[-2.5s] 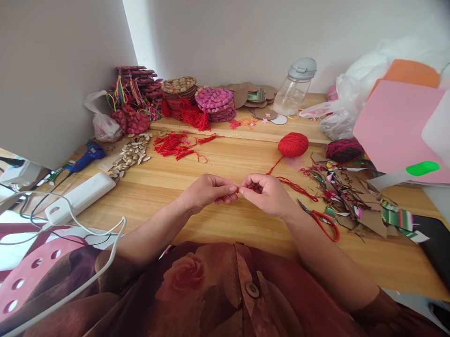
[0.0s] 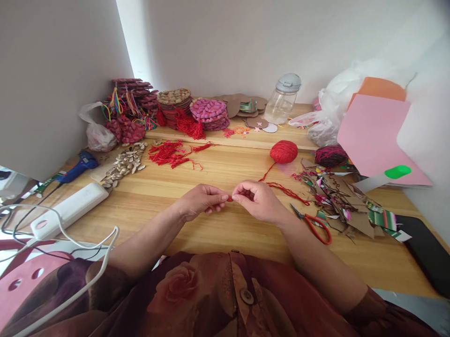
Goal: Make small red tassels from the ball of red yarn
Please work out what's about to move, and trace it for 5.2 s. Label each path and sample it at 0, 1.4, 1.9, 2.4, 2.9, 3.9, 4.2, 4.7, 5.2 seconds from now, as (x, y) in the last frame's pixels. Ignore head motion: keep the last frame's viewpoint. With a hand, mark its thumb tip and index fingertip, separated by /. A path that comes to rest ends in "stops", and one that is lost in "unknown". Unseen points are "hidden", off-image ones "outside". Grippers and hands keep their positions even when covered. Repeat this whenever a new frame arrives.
left hand: (231, 198)/(229, 203) (218, 162)/(220, 164) (199, 153)/(201, 156) (145, 137)/(147, 143) (90, 134)/(92, 133) unknown
right hand: (235, 197)/(235, 200) (235, 190)/(231, 194) (245, 181)/(240, 172) (239, 187)/(237, 191) (228, 241)/(224, 232) (270, 177)/(275, 158) (274, 164)/(282, 147) (285, 159)/(285, 141) (242, 160)/(236, 143)

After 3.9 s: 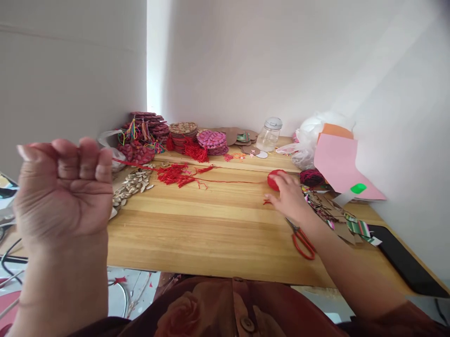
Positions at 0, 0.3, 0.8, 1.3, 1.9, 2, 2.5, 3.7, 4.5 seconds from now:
small red yarn tassel bundle: hidden hidden hidden hidden hidden hidden hidden (225, 213) (217, 208)
right hand: (267, 194)/(270, 178) (268, 183)/(274, 170) (277, 180)/(275, 165) (246, 179)/(240, 166) (209, 200)/(205, 214) (208, 204)/(203, 219) (208, 221)/(207, 234) (232, 208)/(232, 218) (225, 217)/(224, 226)

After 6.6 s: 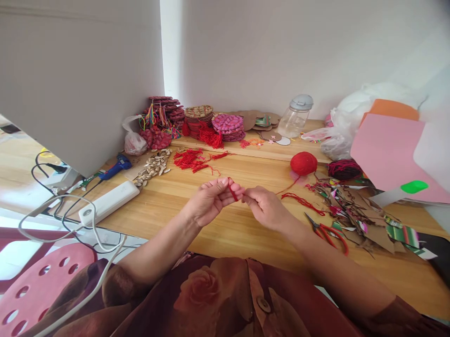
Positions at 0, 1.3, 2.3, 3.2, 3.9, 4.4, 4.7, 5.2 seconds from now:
red-handled scissors: (328, 235) hidden hidden (277, 213) (272, 210) (271, 207) (272, 207) (283, 212)
small red yarn tassel bundle: (232, 190) (253, 187) (246, 184) (252, 186) (253, 189) (251, 191) (243, 194) (235, 185)
left hand: (230, 180)/(232, 185) (257, 186)/(255, 187) (252, 187)/(250, 186) (253, 193)/(254, 192) (255, 199)/(254, 195) (254, 200)/(255, 196) (251, 196)/(254, 187) (240, 179)/(246, 172)
right hand: (245, 197)/(244, 205) (268, 181)/(263, 181) unknown

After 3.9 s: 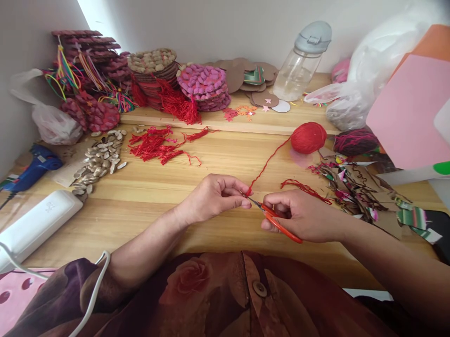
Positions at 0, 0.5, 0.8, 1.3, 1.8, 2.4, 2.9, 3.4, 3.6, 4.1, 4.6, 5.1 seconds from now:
red-handled scissors: (276, 221) (275, 220) (277, 220) (288, 218) (299, 228) (321, 250) stops
small red yarn tassel bundle: (247, 194) (245, 196) (234, 202) (219, 205) (227, 211) (238, 209) (230, 195) (237, 213) (238, 212) (232, 194) (233, 177) (237, 168)
left hand: (251, 204)/(249, 195) (250, 206)/(250, 196) (245, 200)/(248, 182) (228, 184)/(236, 167) (242, 197)/(248, 179) (243, 190)/(246, 170) (236, 178)/(237, 160) (249, 202)/(251, 165) (249, 200)/(252, 168) (245, 198)/(244, 164) (242, 219)/(231, 224) (249, 206)/(250, 207)
right hand: (264, 228)/(281, 222) (261, 228)/(280, 224) (264, 228)/(280, 224) (281, 220)/(297, 224) unknown

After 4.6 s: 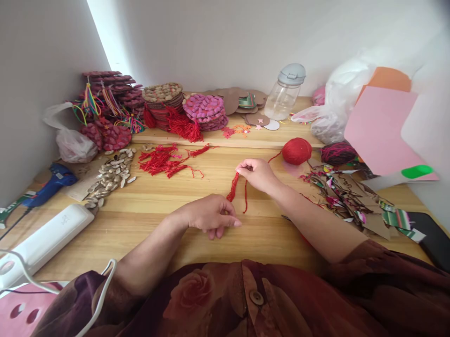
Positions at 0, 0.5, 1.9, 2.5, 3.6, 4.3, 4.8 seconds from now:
small red yarn tassel bundle: (233, 187) (236, 178) (236, 178) (236, 178) (236, 178) (236, 178) (234, 184)
loose red yarn strands: (307, 198) (297, 194) (275, 194) (276, 193) (300, 189) stops
thin red tying thread: hidden hidden (258, 195) (254, 194) (251, 195) (255, 177) (257, 181)
left hand: (243, 224)/(233, 230) (249, 211)/(250, 214) (256, 208)/(256, 200) (248, 198)/(242, 200) (250, 201)/(244, 202) (230, 179)/(226, 183) (233, 188)/(231, 188)
right hand: (238, 169)/(237, 171) (296, 189)/(295, 187) (277, 189)/(281, 190) (281, 186)/(282, 188) (255, 199)/(250, 189) (259, 176)/(263, 182) (262, 177)/(264, 182)

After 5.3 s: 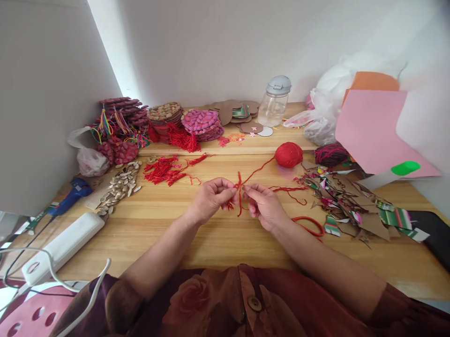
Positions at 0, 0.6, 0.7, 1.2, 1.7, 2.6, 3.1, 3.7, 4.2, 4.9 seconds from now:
small red yarn tassel bundle: (235, 191) (243, 194) (242, 194) (239, 192) (239, 201) (239, 200) (241, 204) (243, 213) stops
thin red tying thread: (242, 186) (234, 186) (232, 186) (226, 186) (233, 197) (237, 194) (239, 189) (239, 189) (239, 187) (243, 184)
left hand: (238, 188)/(233, 190) (241, 196)/(240, 198) (241, 196)/(240, 199) (238, 192)/(235, 194) (241, 199)/(239, 200) (243, 201)/(243, 204) (248, 210)/(248, 211) (246, 203)/(252, 215) (242, 195)/(254, 218) (251, 217)/(254, 220)
right hand: (244, 187)/(247, 190) (240, 193)/(237, 190) (240, 193)/(236, 190) (241, 191)/(235, 185) (238, 191)/(239, 199) (238, 195)/(237, 201) (242, 192)/(243, 197) (241, 191)/(242, 192) (243, 189)/(243, 190) (247, 187)/(245, 189)

